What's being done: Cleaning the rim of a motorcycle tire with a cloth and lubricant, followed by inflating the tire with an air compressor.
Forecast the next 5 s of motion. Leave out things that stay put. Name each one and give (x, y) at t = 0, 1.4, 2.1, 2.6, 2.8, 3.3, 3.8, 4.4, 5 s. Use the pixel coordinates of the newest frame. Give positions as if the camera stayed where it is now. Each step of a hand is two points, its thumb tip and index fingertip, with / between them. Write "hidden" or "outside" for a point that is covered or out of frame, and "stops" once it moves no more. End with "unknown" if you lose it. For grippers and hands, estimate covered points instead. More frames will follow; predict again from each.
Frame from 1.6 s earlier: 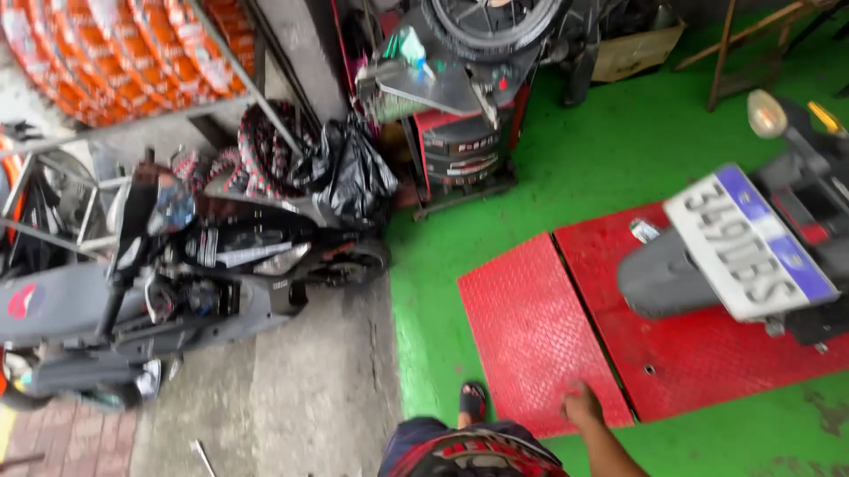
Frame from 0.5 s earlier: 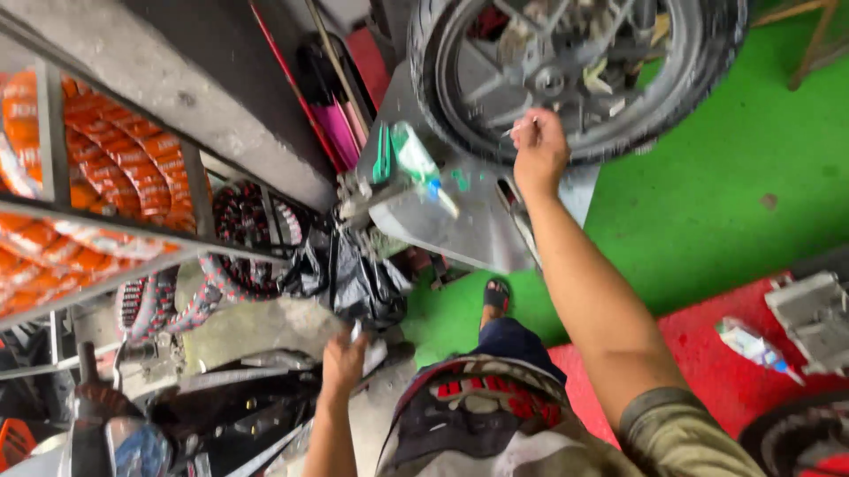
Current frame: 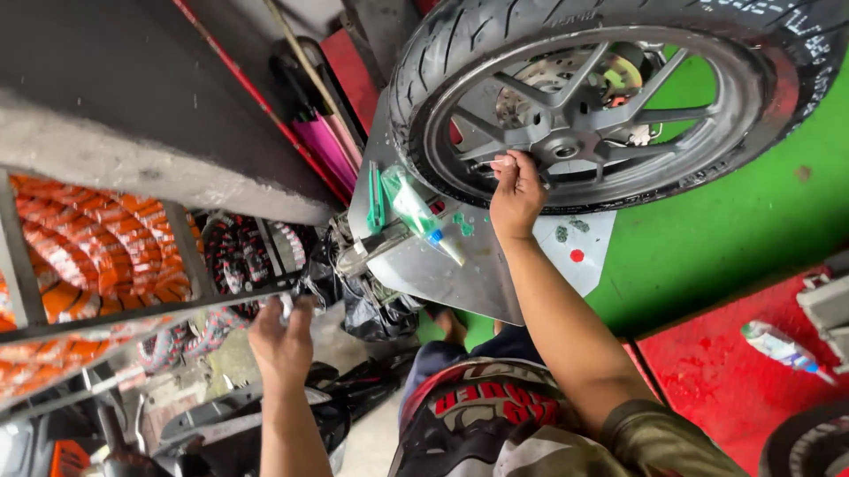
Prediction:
crumpled white cloth: (287, 305) (421, 63) (419, 67) stops
left hand: (305, 303)/(303, 324) (461, 74)/outside (460, 75)/outside (458, 76)/outside stops
right hand: (510, 162)/(505, 155) (468, 164)/(475, 164) (484, 163)/(479, 169) (485, 162)/(481, 169) (482, 166)/(483, 169) (485, 160)/(480, 169) (486, 159)/(481, 169) (497, 159)/(490, 167) (513, 163)/(502, 175)

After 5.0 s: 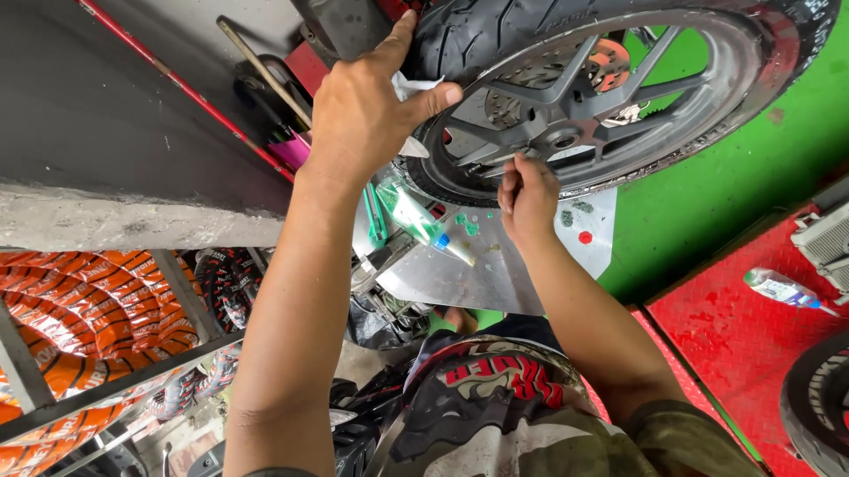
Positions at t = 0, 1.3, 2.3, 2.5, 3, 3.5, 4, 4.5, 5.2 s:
green sealant bottle with blue cap: (413, 216) (424, 239) (508, 223) (514, 227) (531, 236) (535, 205) (544, 220) (555, 219) (572, 208)
crumpled white cloth: (413, 87) (412, 252) (395, 177) (397, 180) (391, 187) (388, 201) (374, 201) stops
left hand: (460, 93)/(406, 12) (436, 263)/(419, 223) (426, 181)/(380, 141) (428, 181)/(380, 142) (416, 184)/(367, 148) (368, 188)/(347, 198) (538, 201)/(551, 206) (553, 192)/(566, 200) (523, 165)/(559, 179)
right hand: (516, 161)/(507, 175) (448, 240)/(448, 231) (500, 177)/(491, 171) (495, 178)/(493, 175) (492, 182)/(487, 171) (517, 230)/(562, 193) (528, 262)/(574, 210) (539, 257)/(588, 221) (574, 241)/(614, 188)

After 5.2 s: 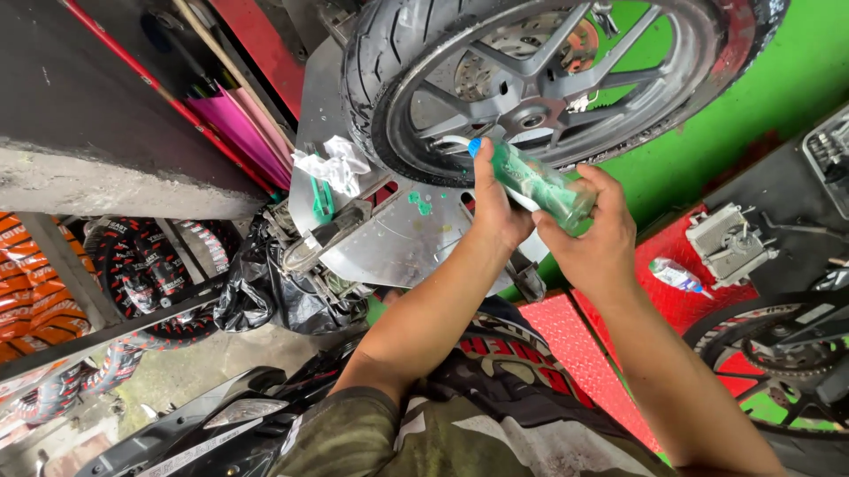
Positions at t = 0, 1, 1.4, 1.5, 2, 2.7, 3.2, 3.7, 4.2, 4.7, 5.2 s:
green sealant bottle with blue cap: (537, 186) (509, 151) (512, 128) (507, 129) (495, 144) (503, 147) (504, 182) (497, 233) (456, 216) (427, 256) (365, 236)
left hand: (493, 137)/(525, 156) (466, 170)/(518, 156) (450, 112)/(487, 113) (445, 114)/(485, 108) (456, 125)/(486, 121) (453, 120)/(490, 127) (444, 130)/(482, 144) (410, 102)/(321, 33) (409, 102)/(342, 41) (355, 133)/(317, 89) (392, 247)/(363, 211)
right hand: (540, 217)/(584, 166) (517, 185)/(520, 151) (530, 152)/(535, 110) (525, 152)/(529, 110) (510, 164)/(498, 127) (528, 179)/(523, 141) (487, 200)/(506, 157) (452, 146)/(466, 135) (462, 143)/(474, 149) (436, 204)/(449, 212) (398, 210)/(395, 198)

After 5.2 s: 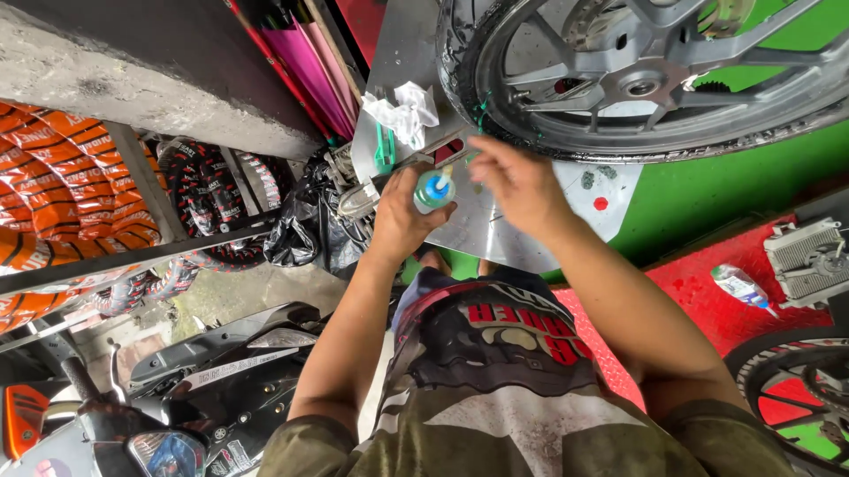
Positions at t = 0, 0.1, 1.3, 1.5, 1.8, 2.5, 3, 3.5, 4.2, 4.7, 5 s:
green sealant bottle with blue cap: (432, 193) (423, 194) (431, 186) (429, 188) (429, 179) (443, 215) (443, 212) (448, 207) stops
small metal valve core tool: hidden hidden (538, 116) (539, 99) (535, 95) (537, 92) (535, 90) (529, 96) (525, 95) (521, 94) (531, 103)
motorcycle wheel with gray rim and black tire: (650, 53) (650, 53) (650, 53) (650, 53) (650, 53) (650, 53) (650, 53) (678, 25) outside outside outside
left hand: (455, 209)/(431, 168) (450, 209)/(420, 170) (452, 199)/(416, 170) (454, 203)/(415, 166) (449, 203)/(407, 159) (445, 209)/(421, 198) (435, 176)/(407, 163) outside outside outside outside
right hand: (473, 170)/(472, 157) (505, 176)/(499, 165) (556, 119)/(564, 111) (565, 98)/(570, 91) (556, 89)/(562, 85) (552, 83)/(542, 87) (557, 85)/(543, 91) (547, 87)/(552, 113) (519, 105)/(539, 113) (532, 92)/(528, 112) (550, 95)/(546, 100)

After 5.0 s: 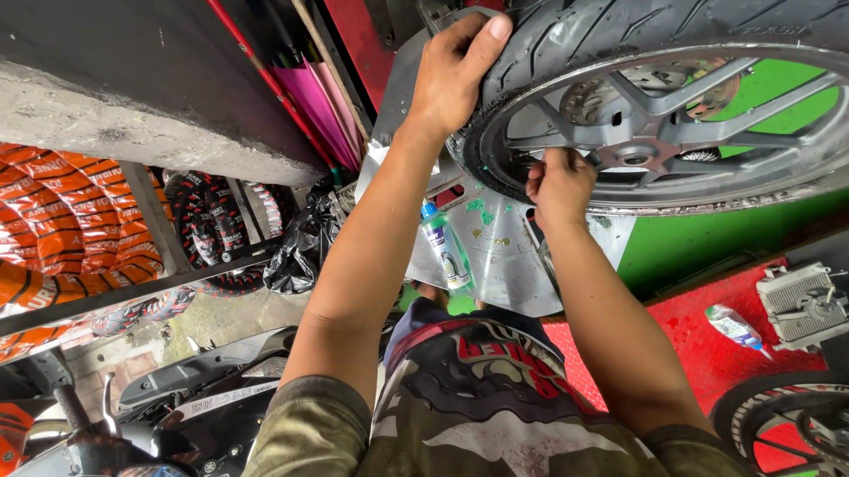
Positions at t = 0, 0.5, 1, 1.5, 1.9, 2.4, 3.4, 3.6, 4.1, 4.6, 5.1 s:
small metal valve core tool: (528, 162) (537, 160) (541, 158) (531, 159) (548, 155) (538, 156) (532, 157) (529, 158) stops
left hand: (505, 19)/(476, 60) (505, 22)/(482, 58) (506, 27)/(486, 63) (507, 26)/(477, 61) (509, 26)/(479, 62) (509, 28)/(470, 65) (496, 37)/(488, 53) (496, 40)/(493, 50) (494, 49)/(486, 51) (498, 40)/(508, 46) (501, 37)/(486, 62)
right hand: (546, 156)/(542, 160) (547, 154)/(549, 157) (547, 157)/(549, 164) (545, 159)/(544, 166) (567, 154)/(562, 166) (545, 160)/(541, 164) (545, 158)/(546, 165) (544, 158)/(544, 169) (539, 159)/(537, 166) stops

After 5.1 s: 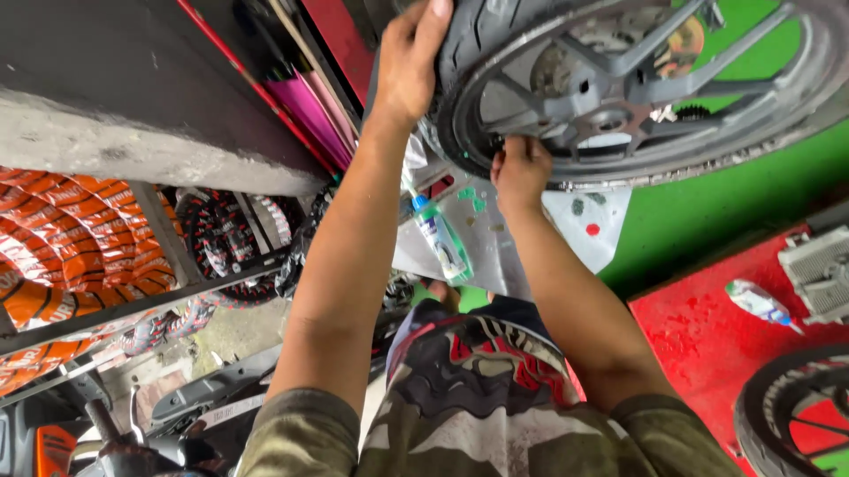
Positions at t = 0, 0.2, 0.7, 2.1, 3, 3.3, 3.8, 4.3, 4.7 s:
motorcycle wheel with gray rim and black tire: (630, 86) (630, 88) (635, 94) (647, 90) (652, 91) (652, 85) (642, 92) (640, 92) (636, 85)
left hand: (445, 10)/(441, 40) (446, 8)/(451, 40) (446, 7)/(452, 38) (448, 8)/(448, 44) (447, 9)/(438, 49) (447, 8)/(458, 21) (445, 12)/(429, 52) (446, 11)/(434, 49) (443, 11)/(438, 50)

